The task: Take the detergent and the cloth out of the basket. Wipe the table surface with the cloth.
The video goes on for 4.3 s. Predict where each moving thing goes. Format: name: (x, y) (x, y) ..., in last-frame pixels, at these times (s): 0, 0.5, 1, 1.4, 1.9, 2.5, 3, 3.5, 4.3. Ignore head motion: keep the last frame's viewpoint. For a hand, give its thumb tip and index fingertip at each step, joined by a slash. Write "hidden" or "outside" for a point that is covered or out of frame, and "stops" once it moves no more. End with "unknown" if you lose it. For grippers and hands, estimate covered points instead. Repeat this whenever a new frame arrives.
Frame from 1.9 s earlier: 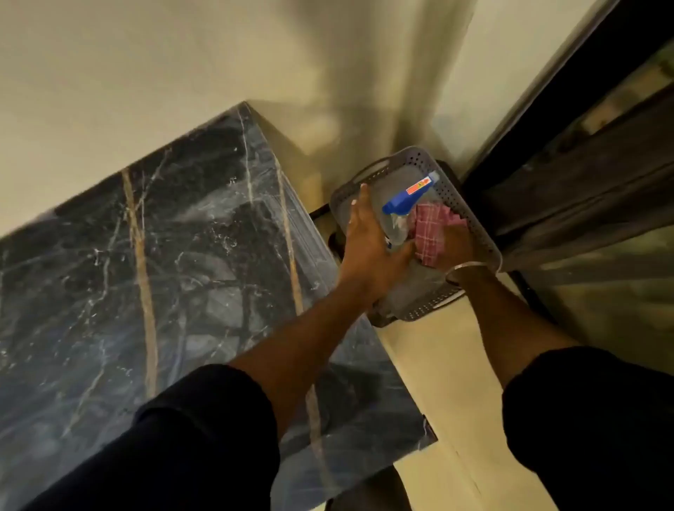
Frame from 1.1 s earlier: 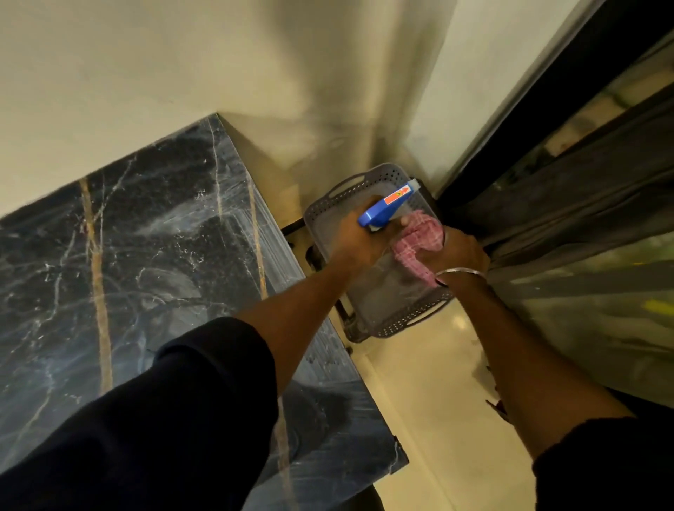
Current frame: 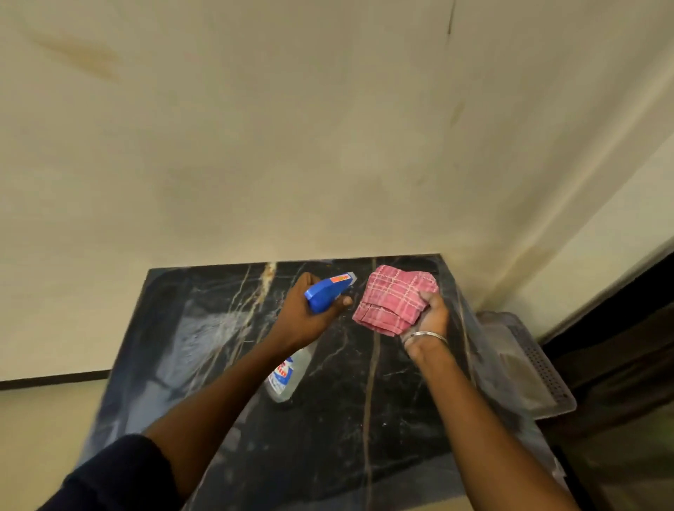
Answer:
clear spray bottle with blue nozzle: (301, 346) (259, 367) (211, 377) (120, 356) (49, 326) (49, 332) (36, 344) (45, 358) (19, 388)
pink checked cloth: (393, 299) (359, 304) (306, 300) (211, 274) (141, 256) (81, 242) (97, 243) (103, 263) (102, 289)
left hand: (346, 299)/(325, 296) (301, 313)/(287, 307) (258, 315)/(249, 315) (158, 307)/(155, 304) (89, 287)/(87, 281) (85, 293)/(86, 289) (81, 304)/(75, 303) (92, 318)/(85, 315) (73, 343)/(62, 343)
right hand: (417, 291)/(408, 289) (375, 290)/(367, 287) (332, 287)/(325, 286) (265, 293)/(270, 282) (210, 295)/(227, 285) (147, 287)/(154, 274) (172, 289)/(190, 274) (185, 305)/(198, 291) (179, 329)/(191, 312)

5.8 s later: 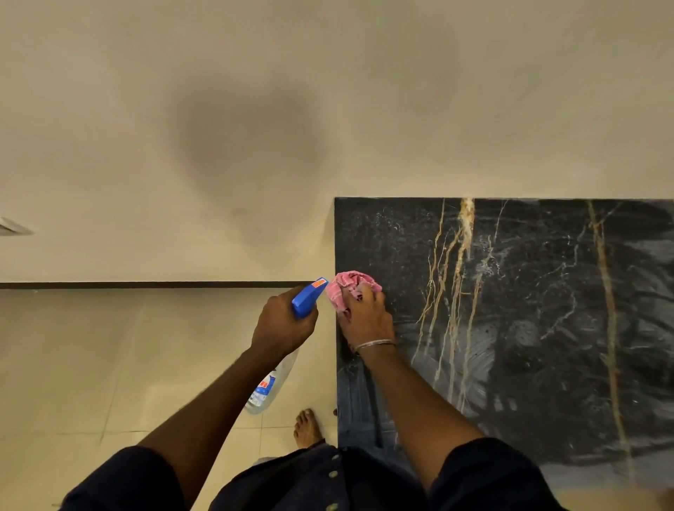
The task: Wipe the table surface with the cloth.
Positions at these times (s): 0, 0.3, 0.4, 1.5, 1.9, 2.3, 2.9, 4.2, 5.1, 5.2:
clear spray bottle with blue nozzle: (283, 355) (285, 359) (286, 362) (278, 389) (288, 397) (298, 421) (277, 434) (274, 439) (256, 449) (257, 453)
pink checked cloth: (353, 291) (437, 296) (438, 298) (365, 320) (421, 331) (406, 329) (450, 352) (390, 372) (344, 348) (332, 360)
left hand: (317, 305)/(313, 304) (321, 310)/(316, 306) (324, 314)/(318, 310) (319, 343)/(315, 340) (327, 350)/(322, 346) (331, 364)/(327, 364) (315, 378)/(311, 381) (313, 388)/(309, 381) (299, 387)/(291, 391) (301, 391)/(293, 393)
right hand: (340, 311)/(347, 285) (424, 309)/(433, 290) (422, 311)/(435, 293) (347, 342)/(359, 314) (407, 348)/(417, 321) (387, 351)/(400, 324) (434, 367)/(448, 343) (373, 390)/(386, 363) (328, 370)/(338, 340) (318, 385)/(325, 353)

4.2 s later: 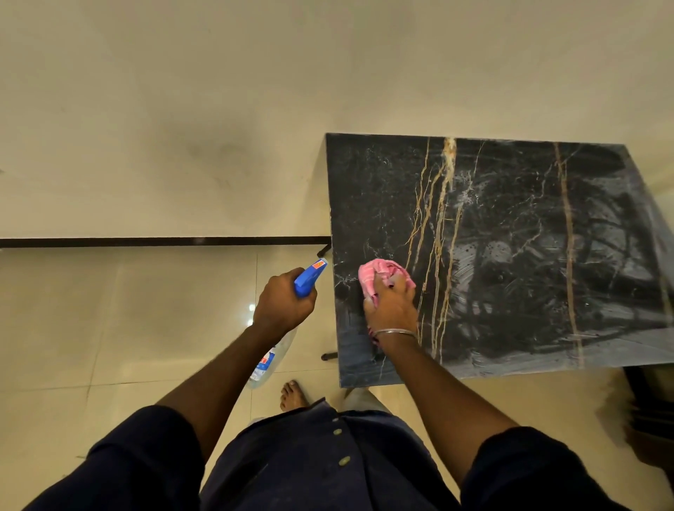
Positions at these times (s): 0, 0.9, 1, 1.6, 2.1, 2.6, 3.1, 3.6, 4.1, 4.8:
clear spray bottle with blue nozzle: (282, 332) (267, 335) (269, 338) (288, 358) (289, 363) (296, 374) (298, 372) (315, 379) (357, 379) (384, 375)
pink checked cloth: (383, 280) (341, 261) (330, 273) (377, 291) (412, 307) (354, 323) (439, 337) (375, 334) (480, 339) (497, 320)
left hand: (316, 288)/(312, 282) (304, 284)/(297, 287) (306, 287)/(300, 288) (328, 310)/(321, 311) (330, 314)/(322, 314) (342, 327)/(332, 323) (340, 323)/(333, 319) (367, 335)/(356, 329) (401, 335)/(394, 327) (420, 322)/(408, 315)
right hand: (369, 296)/(380, 275) (327, 281)/(336, 256) (318, 294)/(323, 267) (363, 307)/(373, 282) (401, 323)/(410, 299) (334, 350)/(340, 321) (424, 355)/(436, 332) (359, 361)/(363, 335) (457, 354)/(471, 335) (481, 342)/(492, 323)

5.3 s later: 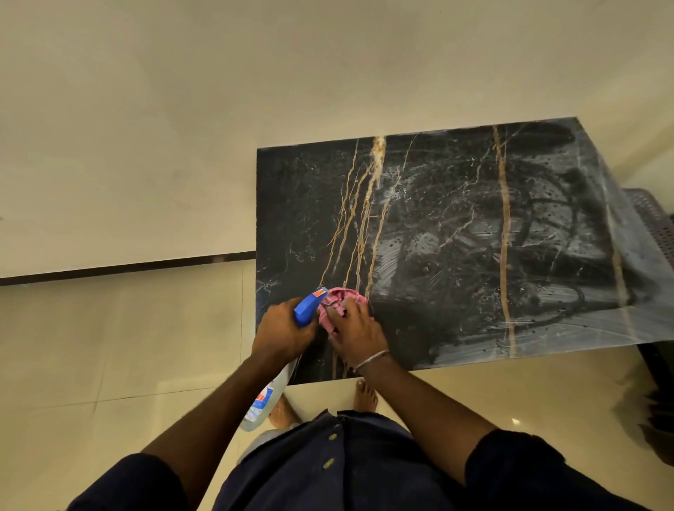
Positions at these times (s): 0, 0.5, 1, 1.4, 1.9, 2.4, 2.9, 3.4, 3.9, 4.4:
clear spray bottle with blue nozzle: (280, 367) (282, 357) (263, 336) (250, 322) (241, 313) (261, 310) (274, 303) (273, 294) (273, 289) (267, 280)
pink checked cloth: (340, 307) (409, 286) (369, 277) (370, 263) (388, 259) (332, 252) (405, 236) (366, 228) (341, 220) (404, 210)
left hand: (322, 313)/(312, 307) (318, 301)/(310, 295) (302, 285)/(295, 280) (290, 273)/(283, 267) (284, 268)/(279, 262) (300, 263)/(294, 255) (310, 253)/(302, 249) (307, 243)/(298, 240) (305, 240)/(296, 236) (299, 231)/(290, 229)
right hand: (330, 335)/(328, 308) (390, 301)/(404, 283) (359, 293)/(367, 270) (353, 277)/(366, 258) (376, 270)/(387, 253) (321, 272)/(326, 248) (387, 249)/(401, 233) (355, 241)/(363, 221) (331, 237)/(336, 216) (389, 221)/(401, 206)

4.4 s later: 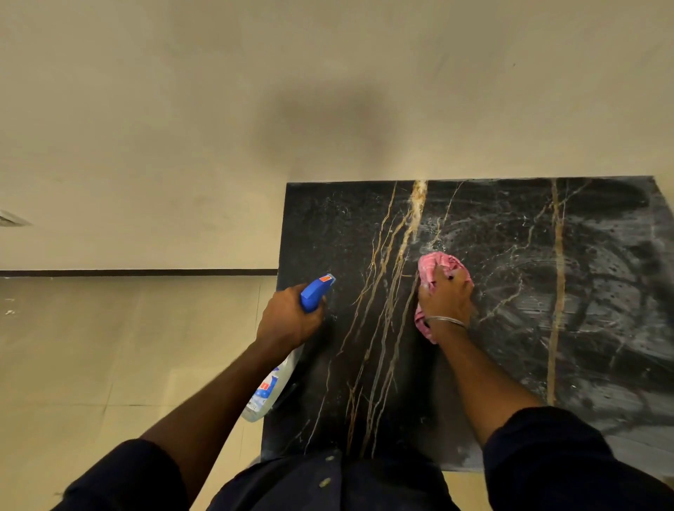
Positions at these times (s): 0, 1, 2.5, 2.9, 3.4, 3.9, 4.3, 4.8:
clear spray bottle with blue nozzle: (284, 355) (303, 380) (303, 330) (308, 318) (304, 304) (298, 294) (307, 294) (314, 307)
pink checked cloth: (442, 275) (418, 333) (417, 244) (364, 238) (448, 225) (341, 211) (447, 199) (410, 230)
left hand: (324, 301)/(315, 295) (353, 331)/(347, 324) (342, 279)/(331, 274) (344, 268)/(335, 264) (340, 254)/(331, 249) (330, 243)/(321, 241) (340, 245)/(330, 242) (350, 254)/(338, 251)
right hand: (424, 285)/(440, 268) (433, 321)/(416, 317) (409, 264)/(412, 245) (355, 263)/(355, 240) (429, 239)/(443, 222) (341, 232)/(336, 212) (430, 216)/(442, 197) (405, 250)/(402, 230)

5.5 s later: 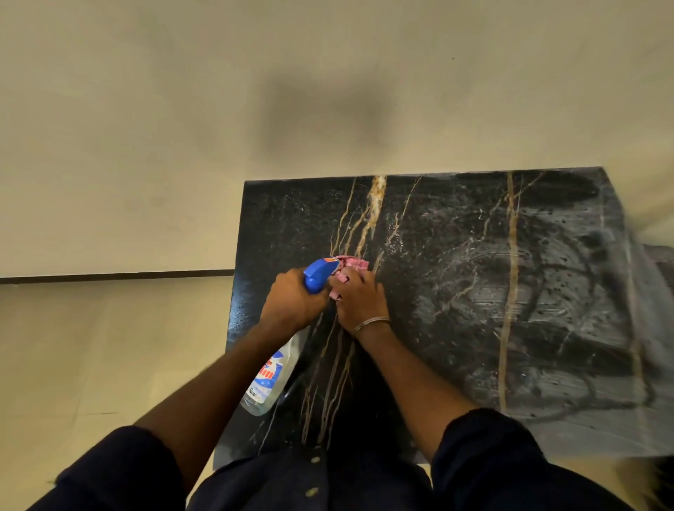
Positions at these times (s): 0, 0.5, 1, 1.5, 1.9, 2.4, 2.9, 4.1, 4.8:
clear spray bottle with blue nozzle: (288, 341) (297, 367) (288, 395) (289, 438) (299, 458) (339, 457) (353, 473) (392, 482) (416, 477)
pink checked cloth: (348, 271) (429, 284) (415, 316) (379, 361) (459, 374) (401, 387) (466, 391) (476, 422) (459, 412)
left hand: (332, 285)/(319, 281) (339, 307)/(330, 307) (332, 333)/(322, 330) (337, 377)/(326, 373) (349, 396)/(335, 386) (385, 393)/(372, 386) (401, 406)/(386, 394) (437, 415)/(422, 402) (463, 412)/(451, 403)
right hand: (342, 302)/(334, 281) (413, 310)/(418, 284) (410, 347)/(408, 321) (369, 397)/(368, 363) (448, 401)/(450, 369) (396, 431)/(390, 398) (446, 427)/(452, 393) (481, 458)/(471, 423) (457, 457)/(446, 421)

